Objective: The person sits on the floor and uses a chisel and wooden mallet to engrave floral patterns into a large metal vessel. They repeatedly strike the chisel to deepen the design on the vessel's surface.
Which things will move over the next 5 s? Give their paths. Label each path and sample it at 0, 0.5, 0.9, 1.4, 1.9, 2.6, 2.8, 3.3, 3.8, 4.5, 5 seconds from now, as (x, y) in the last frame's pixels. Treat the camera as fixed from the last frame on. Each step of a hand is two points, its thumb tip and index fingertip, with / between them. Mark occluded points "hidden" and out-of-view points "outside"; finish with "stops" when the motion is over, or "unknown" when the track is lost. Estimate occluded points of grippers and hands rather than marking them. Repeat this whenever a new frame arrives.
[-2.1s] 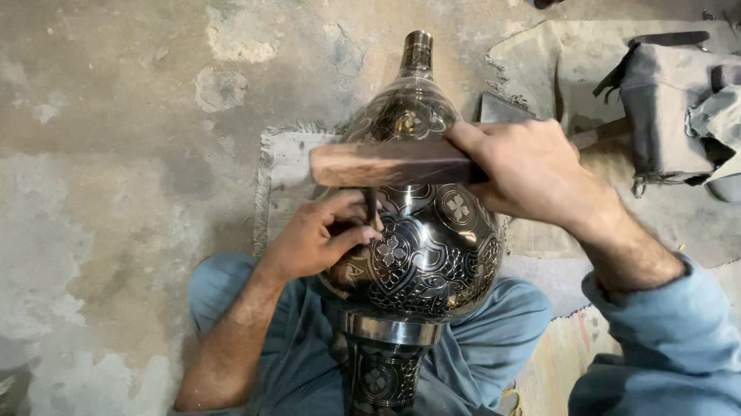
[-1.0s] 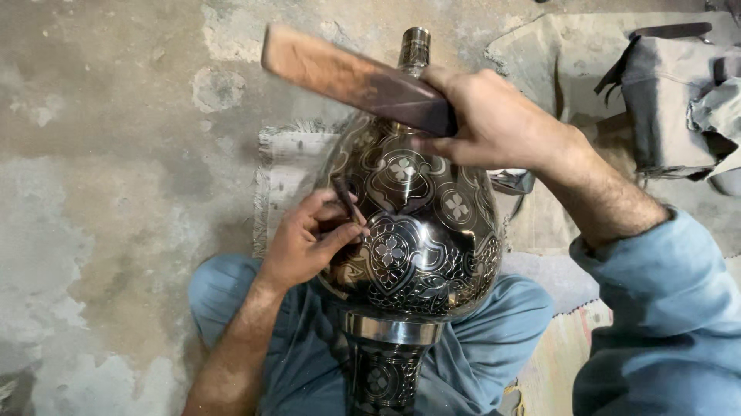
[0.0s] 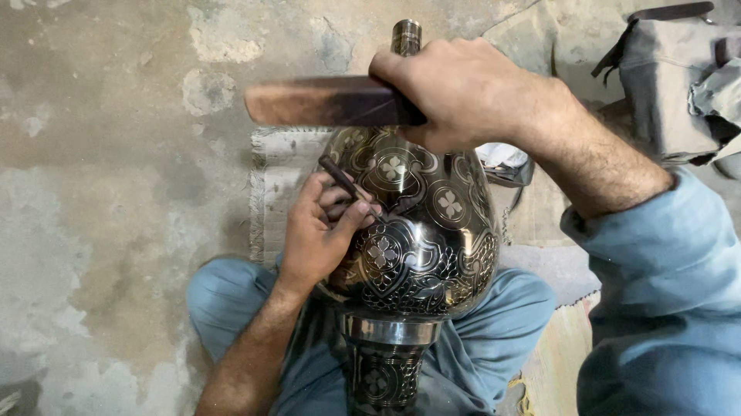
wooden mallet stick: (388, 102) (409, 85) (394, 91) (486, 87) (539, 150) (443, 136) (405, 118) (380, 117) (318, 157) (394, 130) (403, 133)
small metal chisel: (352, 190) (351, 191) (347, 191) (378, 182) (408, 186) (369, 190) (354, 187) (333, 225) (334, 235) (359, 211) (358, 217)
left hand: (363, 205)/(352, 182) (364, 207)/(352, 187) (365, 209)/(350, 189) (378, 205)/(385, 168) (385, 208)/(423, 183) (368, 209)/(375, 180) (362, 213)/(360, 184) (355, 237)/(336, 218) (354, 246)/(336, 238) (363, 236)/(366, 199) (361, 238)/(361, 206)
right hand: (408, 125)/(392, 82) (417, 116)/(385, 92) (395, 123)/(371, 105) (454, 150)/(472, 89) (494, 185)/(510, 158) (447, 152)/(437, 113) (422, 132)/(400, 94) (379, 128)/(341, 104) (327, 159)/(298, 145) (411, 156)/(394, 112) (421, 163)/(403, 120)

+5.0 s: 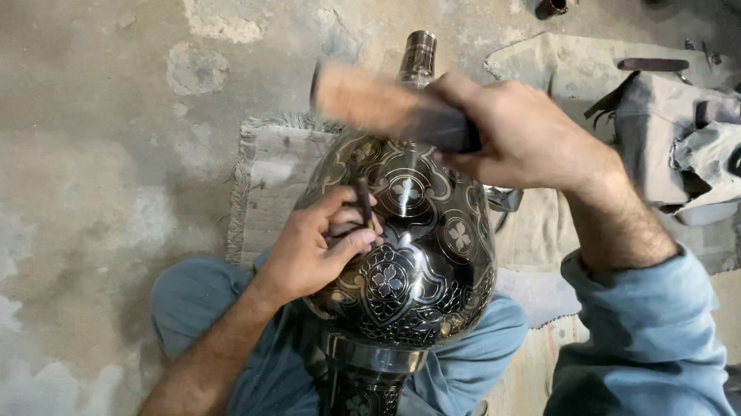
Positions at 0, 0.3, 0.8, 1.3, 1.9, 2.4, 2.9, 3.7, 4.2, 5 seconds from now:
wooden mallet stick: (434, 121) (434, 117) (361, 129) (334, 134) (497, 255) (504, 222) (487, 256) (494, 261) (431, 157) (509, 182)
small metal chisel: (367, 209) (340, 220) (332, 231) (335, 226) (369, 232) (382, 239) (385, 255) (386, 264) (338, 236) (364, 237)
left hand: (368, 233)/(372, 197) (359, 243)/(347, 220) (355, 247)/(336, 230) (354, 248)/(342, 218) (361, 260)/(381, 228) (365, 264)/(390, 232) (367, 271)/(398, 245) (361, 277)/(393, 260) (339, 265)/(348, 232) (357, 264)/(374, 231)
right hand: (448, 158)/(438, 106) (409, 142)/(374, 110) (344, 150)/(318, 124) (390, 156)/(353, 126) (491, 283)/(505, 247) (482, 256)/(501, 233) (494, 281)/(500, 240) (505, 281)/(510, 241) (465, 184)/(454, 155) (477, 228)/(491, 189)

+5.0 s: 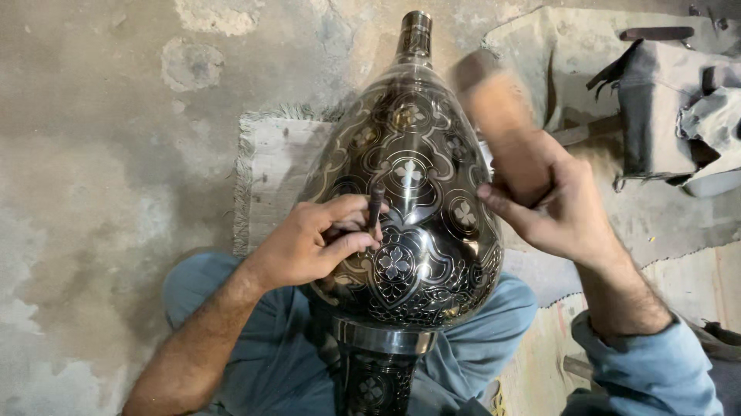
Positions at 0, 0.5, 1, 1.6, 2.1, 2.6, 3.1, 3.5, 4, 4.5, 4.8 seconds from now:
wooden mallet stick: (515, 150) (505, 209) (502, 231) (437, 151) (346, 136) (335, 141) (334, 131) (455, 172) (533, 212) (477, 211) (461, 150)
small metal chisel: (374, 214) (393, 224) (347, 219) (316, 237) (304, 242) (309, 238) (322, 222) (353, 212) (384, 232) (378, 235) (359, 216)
left hand: (368, 241)/(383, 207) (372, 249)/(396, 225) (350, 245)/(356, 220) (337, 250)/(326, 232) (332, 250)/(316, 236) (331, 247)/(310, 232) (337, 243)/(325, 222) (353, 243)/(365, 208) (363, 248)/(394, 228) (362, 250)/(391, 230) (354, 245)/(368, 219)
right hand: (486, 198)/(498, 158) (496, 237)/(504, 195) (513, 247)/(516, 222) (466, 180)/(456, 116) (314, 188)/(328, 158) (309, 165)/(303, 147) (379, 153)/(350, 133) (477, 201)/(470, 150) (507, 242)/(515, 215) (492, 235)/(490, 188) (472, 197)/(479, 160)

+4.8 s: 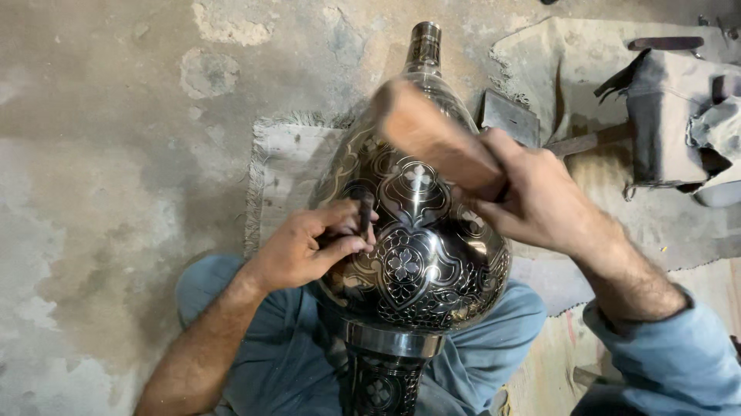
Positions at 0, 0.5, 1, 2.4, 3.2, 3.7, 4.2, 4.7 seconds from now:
wooden mallet stick: (463, 157) (402, 148) (395, 130) (513, 256) (473, 183) (496, 175) (481, 197) (510, 281)
small metal chisel: (366, 218) (339, 220) (322, 233) (399, 254) (364, 224) (369, 221) (382, 232) (403, 271)
left hand: (361, 246)/(375, 222) (350, 241)/(345, 213) (340, 244)/(320, 225) (378, 264)/(409, 254) (361, 251)/(372, 221) (365, 250)/(373, 220) (370, 254)/(385, 219) (378, 274)/(416, 264)
right hand: (473, 202)/(480, 167) (412, 146)/(379, 123) (377, 159)/(366, 136) (525, 269)/(529, 223) (499, 210)/(483, 152) (493, 175)/(466, 142) (502, 226)/(491, 165) (516, 261)/(526, 231)

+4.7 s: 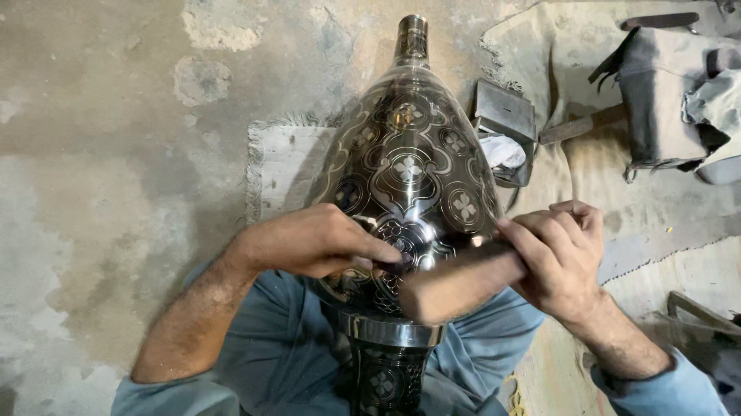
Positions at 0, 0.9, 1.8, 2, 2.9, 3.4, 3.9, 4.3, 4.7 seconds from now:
wooden mallet stick: (496, 268) (413, 128) (323, 151) (329, 152) (312, 164) (387, 149) (440, 188) (500, 289) (519, 222)
small metal chisel: (391, 265) (328, 222) (311, 255) (318, 247) (317, 255) (333, 243) (369, 239) (396, 281) (334, 204)
left hand: (367, 269)/(403, 257) (339, 242)/(330, 217) (333, 263)/(309, 247) (338, 260)/(319, 241) (340, 265)/(317, 248) (347, 260)/(337, 239) (368, 267)/(375, 243) (376, 281)/(411, 277) (347, 231)/(347, 205)
right hand: (503, 248)/(507, 219) (400, 146)/(366, 104) (299, 182)/(280, 159) (316, 169)/(297, 156) (329, 161)/(299, 142) (378, 163)/(331, 141) (472, 208)/(439, 157) (497, 262)/(506, 237) (515, 240)/(524, 188)

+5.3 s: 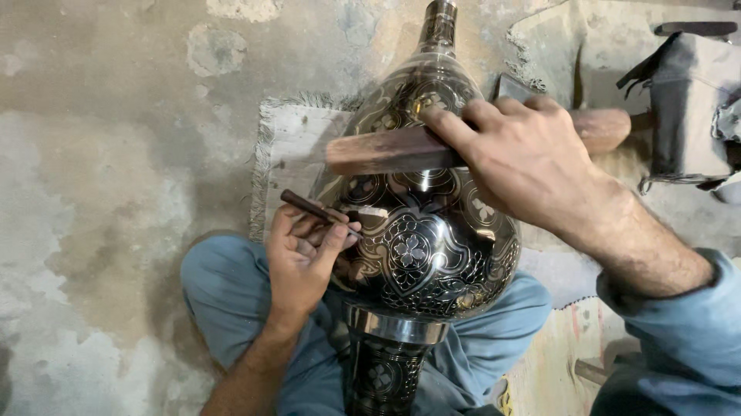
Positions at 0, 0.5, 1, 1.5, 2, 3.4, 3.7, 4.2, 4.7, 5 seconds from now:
wooden mallet stick: (477, 141) (313, 122) (352, 101) (338, 112) (365, 153) (497, 105) (521, 137) (465, 106) (456, 90) (492, 115)
small metal chisel: (321, 214) (313, 230) (324, 214) (319, 225) (291, 211) (412, 202) (408, 199) (394, 201) (391, 199) (397, 196)
left hand: (340, 227)/(322, 205) (337, 236)/(307, 221) (340, 231)/(321, 205) (339, 238)/(317, 216) (312, 224)/(297, 199) (417, 226)/(417, 191) (414, 227)/(413, 193) (408, 228)/(399, 201) (407, 223)/(396, 195) (410, 224)/(402, 193)
right hand: (473, 148)/(431, 103) (288, 170)/(274, 142) (333, 131)/(306, 111) (304, 142)/(280, 125) (406, 185)/(376, 100) (506, 150)/(504, 71) (505, 160)/(487, 96) (496, 142)/(473, 81) (473, 124)/(455, 65) (483, 135)/(454, 94)

